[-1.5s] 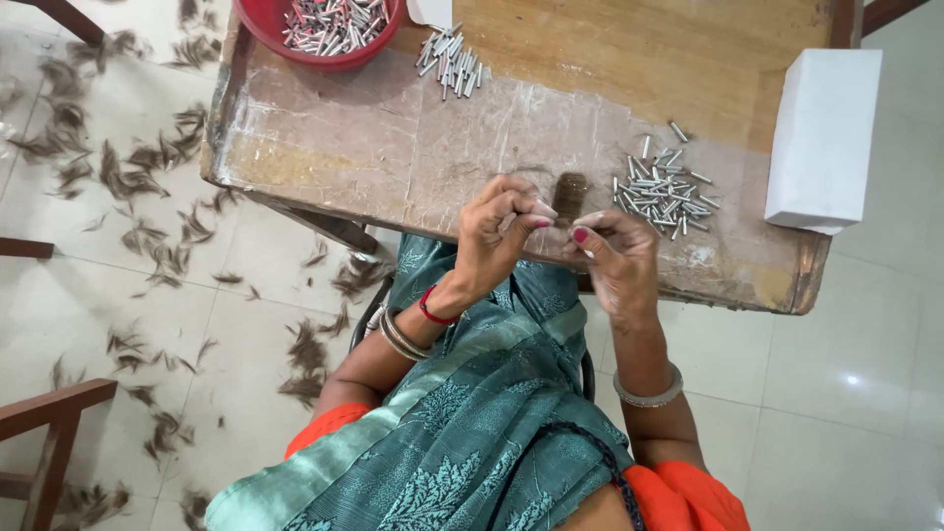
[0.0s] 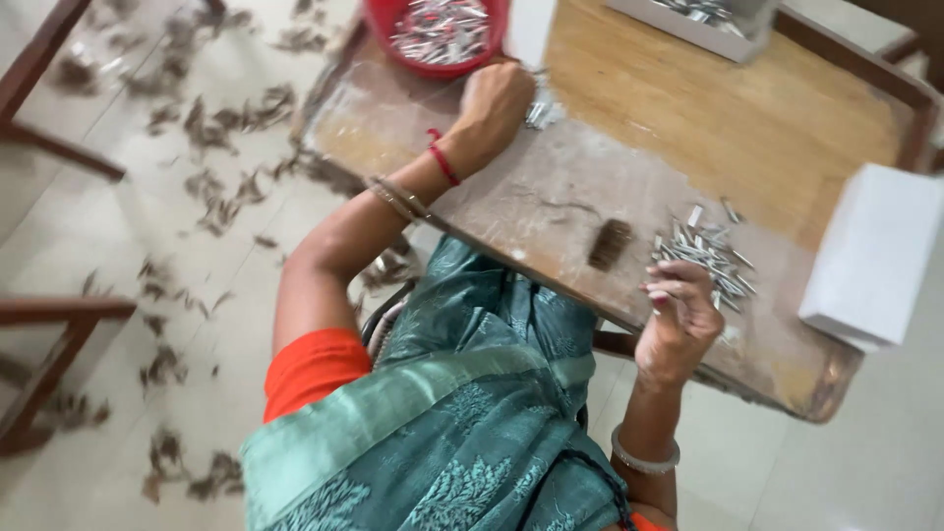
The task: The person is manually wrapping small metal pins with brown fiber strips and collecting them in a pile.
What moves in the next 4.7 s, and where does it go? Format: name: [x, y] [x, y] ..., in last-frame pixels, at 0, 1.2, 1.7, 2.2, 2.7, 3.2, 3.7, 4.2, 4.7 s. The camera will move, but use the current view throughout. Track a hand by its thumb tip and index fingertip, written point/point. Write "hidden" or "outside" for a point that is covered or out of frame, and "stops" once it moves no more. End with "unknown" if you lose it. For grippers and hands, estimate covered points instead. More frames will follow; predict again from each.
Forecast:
small silver metal tube: hidden [631, 254] [632, 280] [636, 290] [633, 293] [618, 290] [612, 275] [616, 285] [612, 284]
left hand: [513, 96]/[512, 99] [625, 264]/[630, 260] [625, 282]/[631, 284] [619, 287]/[630, 280] [614, 285]/[623, 281] [605, 285]/[609, 279] [603, 277]/[597, 267] stops
right hand: [655, 284]/[655, 285] [641, 283]/[656, 266] [647, 286]/[645, 290] [651, 298]/[654, 300] [646, 299]/[646, 299] [622, 292]/[627, 291] [623, 290]/[634, 263] [645, 294]/[631, 281] [633, 297]/[633, 265]

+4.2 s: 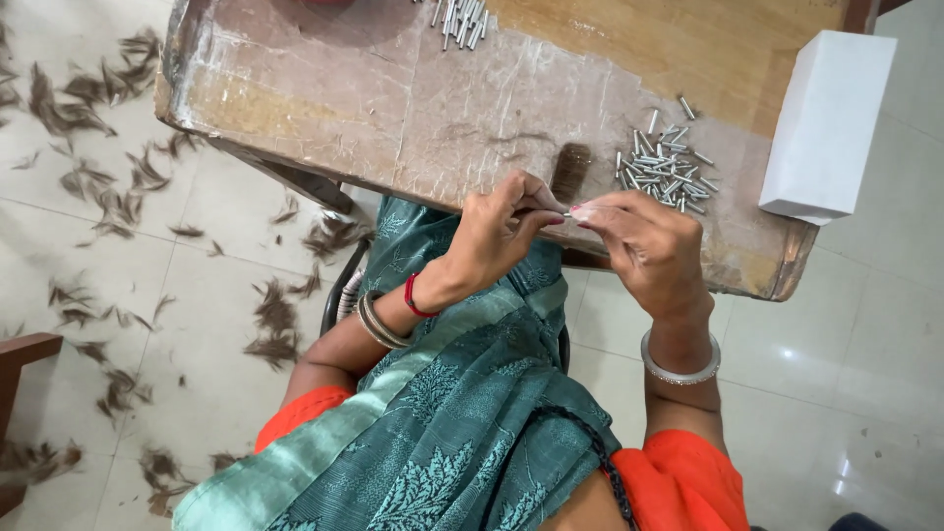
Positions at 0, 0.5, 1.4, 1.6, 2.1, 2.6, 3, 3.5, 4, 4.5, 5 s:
small silver metal tube: [566, 215] [564, 214] [573, 216] [562, 226] [582, 217] [573, 228] [573, 230] [576, 249] hidden hidden hidden
left hand: [553, 214]/[542, 196] [548, 211]/[540, 200] [561, 223]/[562, 207] [557, 207]/[555, 192] [571, 226]/[575, 207] [553, 229]/[562, 221] [556, 231]/[564, 223] [556, 251]/[562, 246] [520, 176]/[543, 125] [476, 177]/[503, 116] [490, 175]/[517, 125]
right hand: [597, 221]/[581, 209] [586, 225]/[582, 191] [575, 217]/[604, 171] [564, 227]/[592, 182] [589, 213]/[629, 178] [594, 227]/[592, 224] [589, 233]/[586, 225] [584, 245]/[593, 243] [611, 216]/[630, 164] [545, 230]/[561, 223] [551, 208]/[562, 202]

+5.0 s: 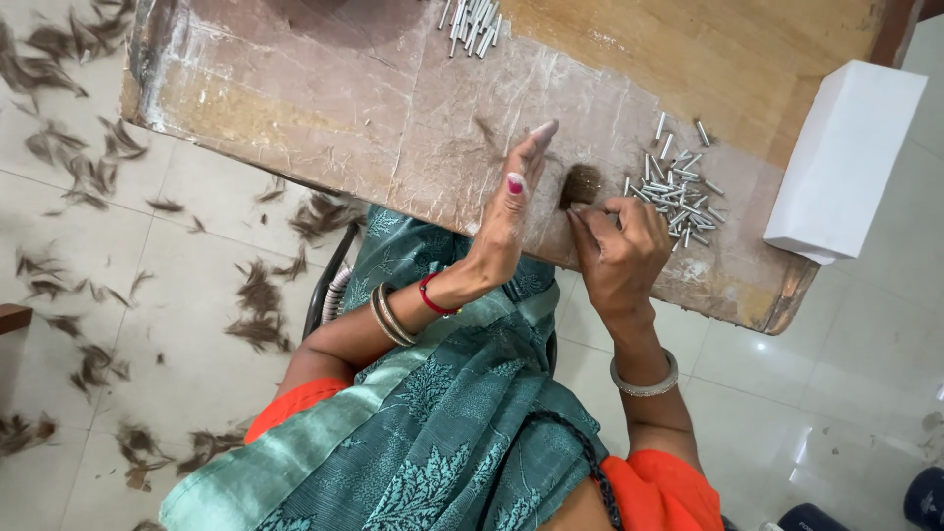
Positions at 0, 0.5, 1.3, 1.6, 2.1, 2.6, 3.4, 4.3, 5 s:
small silver metal tube: hidden hidden hidden hidden hidden hidden hidden [648, 224] [642, 197]
small brown fiber tuft: hidden [568, 220] [591, 257] [592, 246] [599, 217] [598, 216] [648, 224] hidden [644, 214]
left hand: [515, 184]/[545, 125] [555, 229]/[565, 209] [579, 265]/[595, 251] [571, 237]/[575, 231] [566, 205]/[567, 199] [583, 214]/[595, 217] [445, 15]/[450, 20] [606, 248]/[638, 231] [632, 197]/[635, 191]
right hand: [572, 214]/[585, 209] [568, 225]/[578, 221] [595, 263]/[595, 259] [593, 251]/[593, 246] [618, 216]/[625, 204] [595, 227]/[604, 220] [673, 225]/[674, 222] [628, 233]/[628, 210] [648, 226]/[659, 200]

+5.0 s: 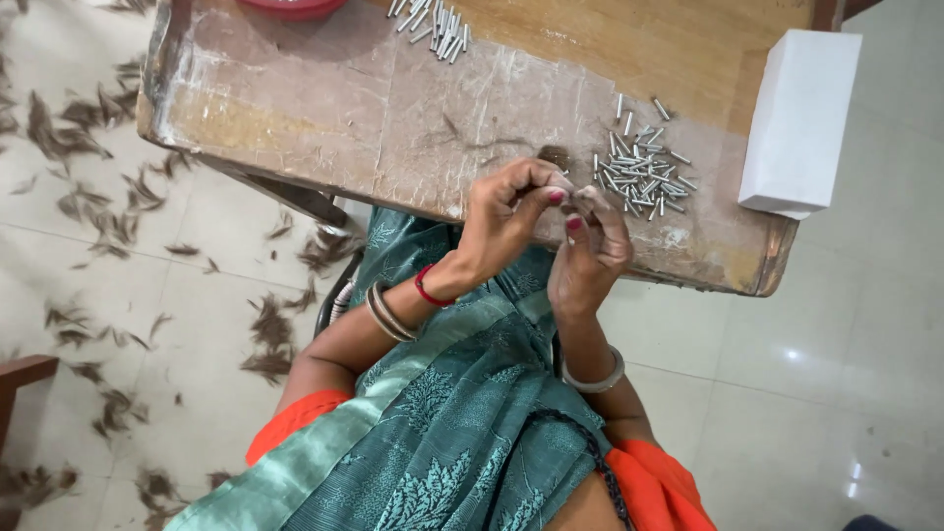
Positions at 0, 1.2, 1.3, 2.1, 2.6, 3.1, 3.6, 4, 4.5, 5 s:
small silver metal tube: [565, 193] [563, 217] [565, 216] [533, 196] [511, 194] [514, 192] [522, 200] [530, 203] [512, 184] [519, 192]
left hand: [556, 195]/[558, 189] [545, 216]/[553, 205] [542, 216]/[551, 204] [517, 194]/[519, 182] [505, 194]/[503, 191] [503, 193]/[494, 186] [511, 199]/[500, 192] [518, 196]/[514, 198] [502, 181]/[495, 169] [507, 195]/[510, 168]
right hand: [577, 220]/[585, 196] [580, 217]/[585, 213] [579, 218]/[583, 215] [534, 184]/[541, 189] [525, 188]/[523, 185] [551, 210]/[566, 163] [556, 205]/[535, 195] [564, 204]/[541, 197] [542, 183]/[547, 130] [527, 191]/[538, 142]

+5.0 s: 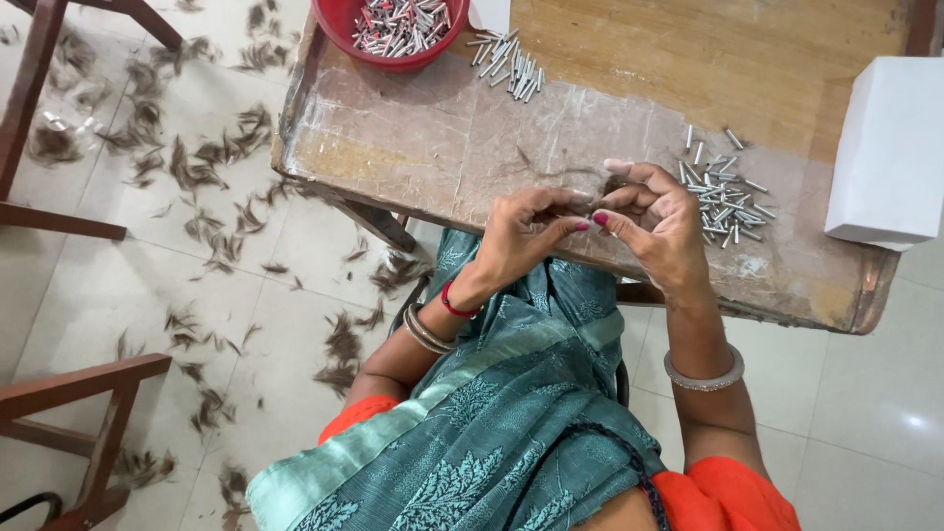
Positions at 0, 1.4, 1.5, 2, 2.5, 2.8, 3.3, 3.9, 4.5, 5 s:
small silver metal tube: [590, 217] [582, 244] [593, 245] [596, 252] [591, 257] [590, 259] [593, 258] [658, 242] hidden hidden
left hand: [577, 220]/[582, 194] [510, 245]/[509, 223] [571, 257]/[573, 227] [578, 255]/[585, 243] [573, 257]/[581, 249] [576, 258]/[584, 255] [576, 254]/[584, 256] [599, 262]/[610, 239] [554, 394]/[561, 379] [496, 352]/[502, 334]
right hand: [597, 216]/[610, 170] [594, 245]/[626, 205] [604, 247]/[642, 208] [604, 261]/[616, 244] [606, 259]/[604, 252] [608, 255]/[607, 257] [608, 253]/[613, 250] [662, 250]/[705, 227] [881, 408]/[888, 399] [790, 425]/[799, 416]

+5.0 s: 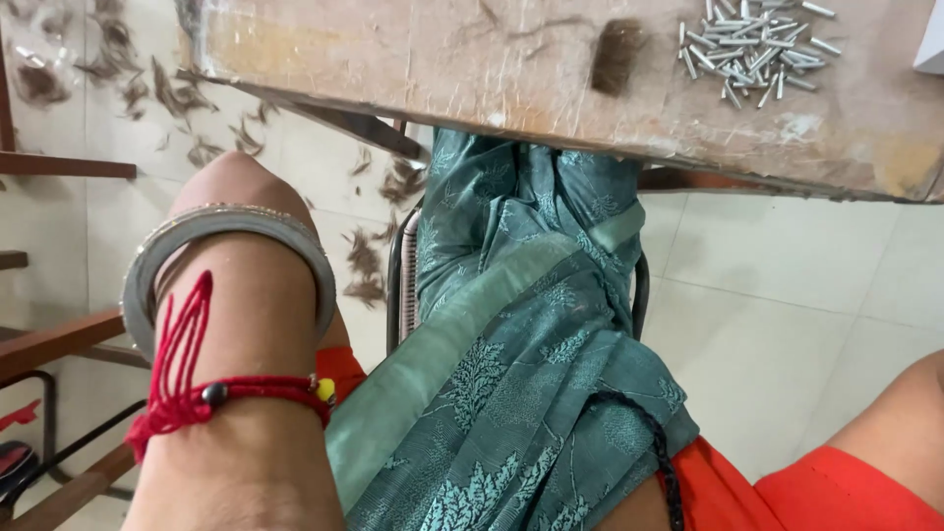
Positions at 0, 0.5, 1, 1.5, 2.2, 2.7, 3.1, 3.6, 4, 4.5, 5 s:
small brown fiber tuft: hidden hidden hidden hidden hidden hidden [561, 193] [562, 196] [571, 213] [573, 197] [577, 171]
left hand: [384, 380]/[368, 374] [343, 327]/[326, 311] [473, 162]/[490, 111] [503, 167]/[543, 99] [455, 175]/[497, 107] [462, 175]/[504, 114] [545, 207]/[552, 179] [552, 212]/[551, 189] [550, 229]/[564, 184] [557, 204]/[564, 198] [548, 167]/[551, 163]
right hand: [809, 352]/[823, 340] [837, 277]/[868, 249] [675, 203]/[695, 161] [636, 170]/[604, 102] [567, 204]/[579, 195] [568, 195]/[576, 191] [564, 199]/[571, 193] [567, 206]/[575, 196] [577, 220]/[583, 222] [584, 203]/[586, 198] [603, 171]/[609, 160]

